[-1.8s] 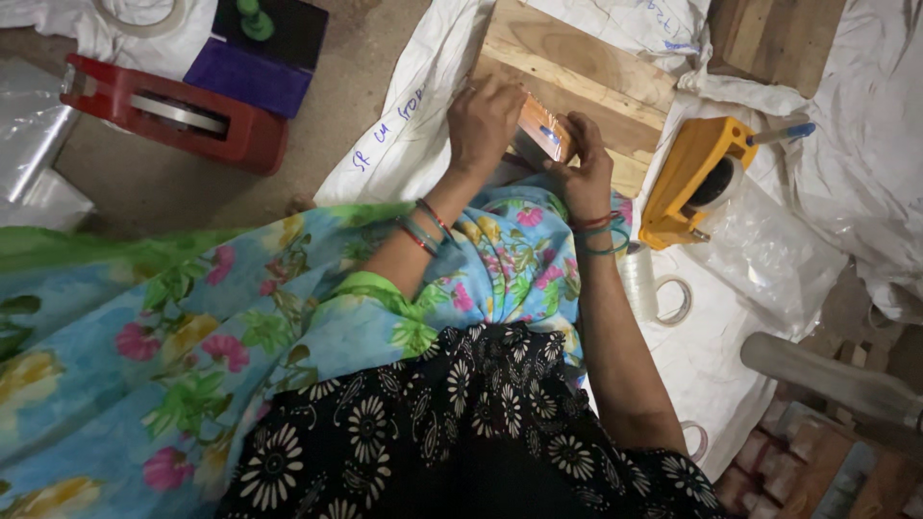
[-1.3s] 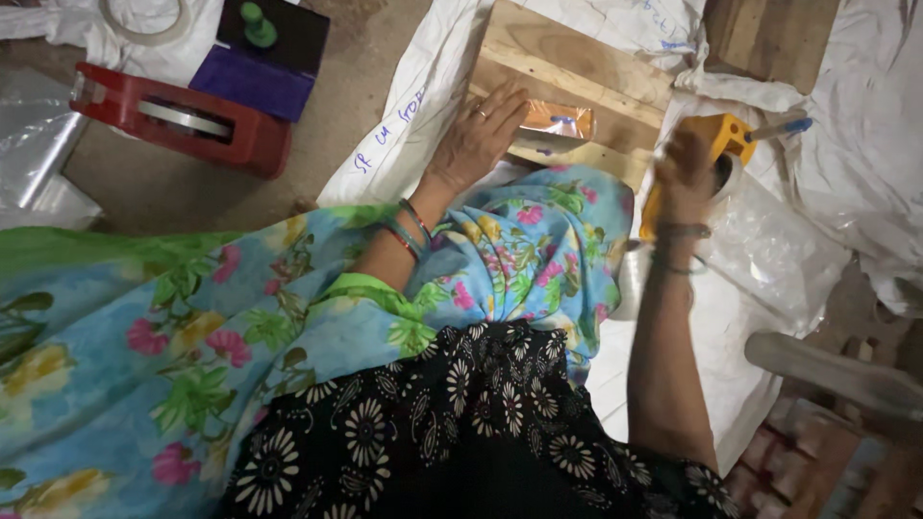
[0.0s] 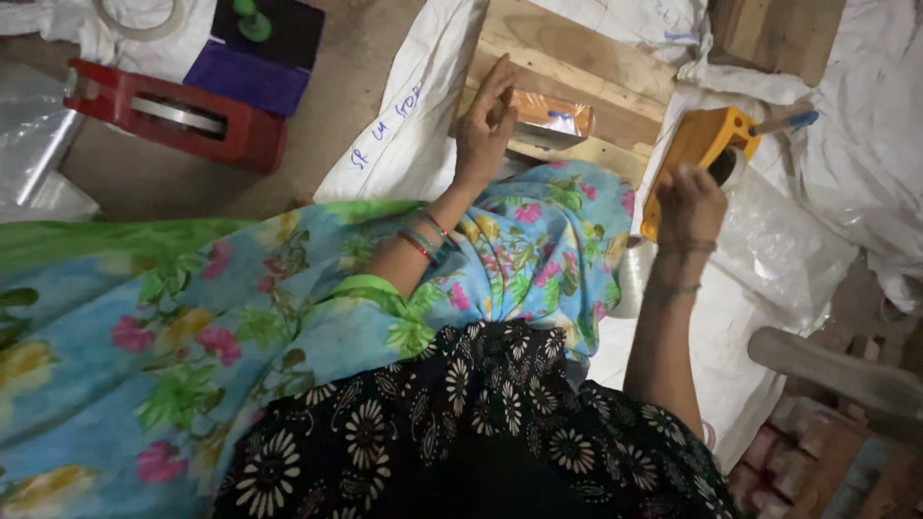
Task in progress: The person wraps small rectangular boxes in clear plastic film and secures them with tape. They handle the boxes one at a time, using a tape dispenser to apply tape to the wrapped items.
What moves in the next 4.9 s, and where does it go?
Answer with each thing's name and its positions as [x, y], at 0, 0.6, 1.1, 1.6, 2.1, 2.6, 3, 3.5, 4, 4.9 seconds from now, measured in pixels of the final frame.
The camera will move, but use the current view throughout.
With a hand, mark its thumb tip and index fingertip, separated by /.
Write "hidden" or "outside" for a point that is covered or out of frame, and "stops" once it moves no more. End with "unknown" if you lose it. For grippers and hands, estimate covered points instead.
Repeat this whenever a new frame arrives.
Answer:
small orange box wrapped in clear film: [545, 121] [525, 120] [546, 124] [545, 110] [527, 116] [527, 119] [536, 119] [537, 112] [540, 119] [533, 123]
left hand: [512, 105]/[504, 64] [517, 118]/[504, 63] [522, 118]/[514, 73] [526, 114]/[512, 78] [522, 87]/[494, 54] [504, 77]/[498, 71] [513, 122]/[514, 83] [509, 128]/[515, 90] [508, 109]/[519, 91] [509, 115]/[502, 66]
right hand: [677, 167]/[676, 169] [514, 98]/[542, 84] [577, 103]/[588, 101] [529, 148]/[571, 116] [541, 152]/[553, 111] [542, 153]/[551, 112] [551, 152]/[562, 108] [727, 216]/[742, 205] [715, 210]/[713, 209] [600, 118]/[597, 114]

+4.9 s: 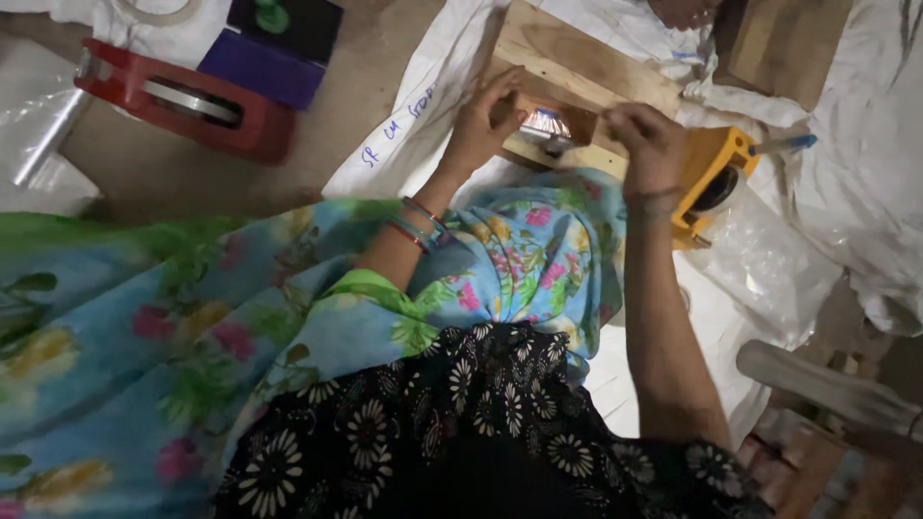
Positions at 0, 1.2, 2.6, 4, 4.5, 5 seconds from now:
small orange box wrapped in clear film: [548, 125] [551, 126] [531, 117] [548, 94] [544, 92] [541, 106]
left hand: [524, 117]/[520, 69] [522, 128]/[515, 78] [489, 79]/[496, 90] [523, 117]/[533, 94] [519, 110]/[530, 84] [517, 122]/[524, 68]
right hand: [615, 122]/[611, 119] [615, 125]/[621, 122] [585, 167]/[598, 150] [708, 214]/[705, 213] [667, 241]/[667, 239] [559, 119]/[556, 112]

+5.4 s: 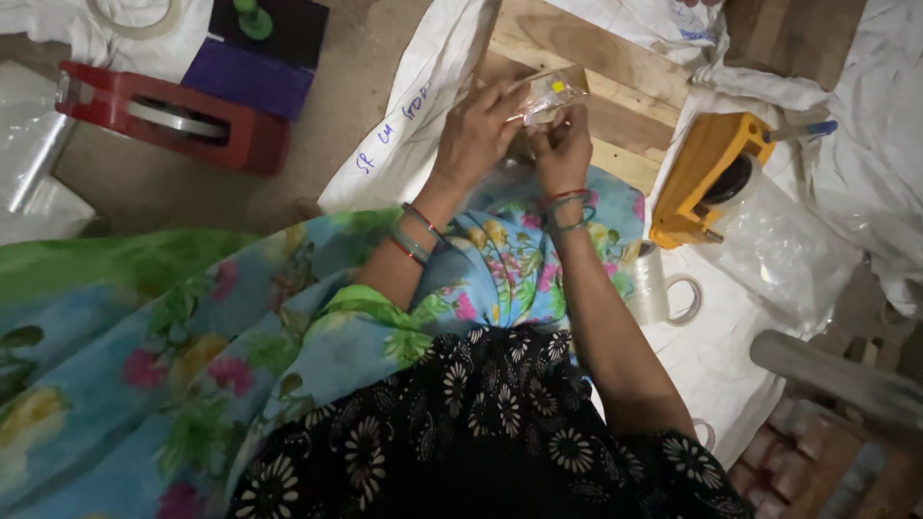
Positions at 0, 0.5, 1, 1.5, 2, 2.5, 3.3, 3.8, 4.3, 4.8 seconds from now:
small orange box wrapped in clear film: [547, 98] [535, 102] [542, 107] [539, 115] [540, 123] [547, 127] [544, 126] [545, 127] [549, 126] [561, 109]
left hand: [518, 120]/[528, 87] [526, 123]/[522, 78] [528, 118]/[510, 98] [518, 133]/[544, 82] [524, 138]/[542, 108] [532, 139]/[539, 105] [535, 137]/[541, 113] [540, 136]/[550, 105] [539, 135]/[551, 105] [559, 105]/[570, 77]
right hand: [532, 124]/[561, 106] [511, 142]/[519, 136] [547, 136]/[557, 109] [541, 138]/[561, 117] [578, 140]/[595, 122] [725, 214]/[725, 210] [688, 231]/[688, 235] [669, 181]/[666, 185] [561, 117]/[579, 115] [566, 112]/[583, 118]

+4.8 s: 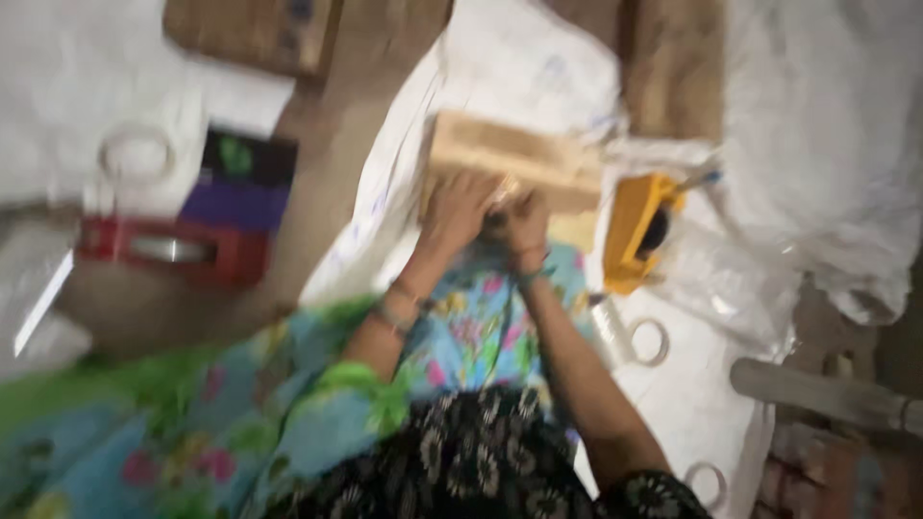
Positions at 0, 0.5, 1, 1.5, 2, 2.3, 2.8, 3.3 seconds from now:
small orange box wrapped in clear film: [499, 200] [505, 187] [509, 188] [518, 195] [503, 191] [506, 190] [520, 187] [493, 166]
left hand: [493, 198]/[498, 176] [497, 201]/[500, 171] [510, 206]/[504, 154] [608, 459]/[642, 438] outside outside/[598, 510] [581, 517]/[564, 499] outside
right hand: [506, 202]/[520, 205] [502, 193]/[513, 187] [505, 194]/[506, 185] [534, 199]/[519, 189] [516, 198]/[506, 188] [510, 199]/[504, 186] [515, 214]/[545, 185] [494, 198]/[521, 166]

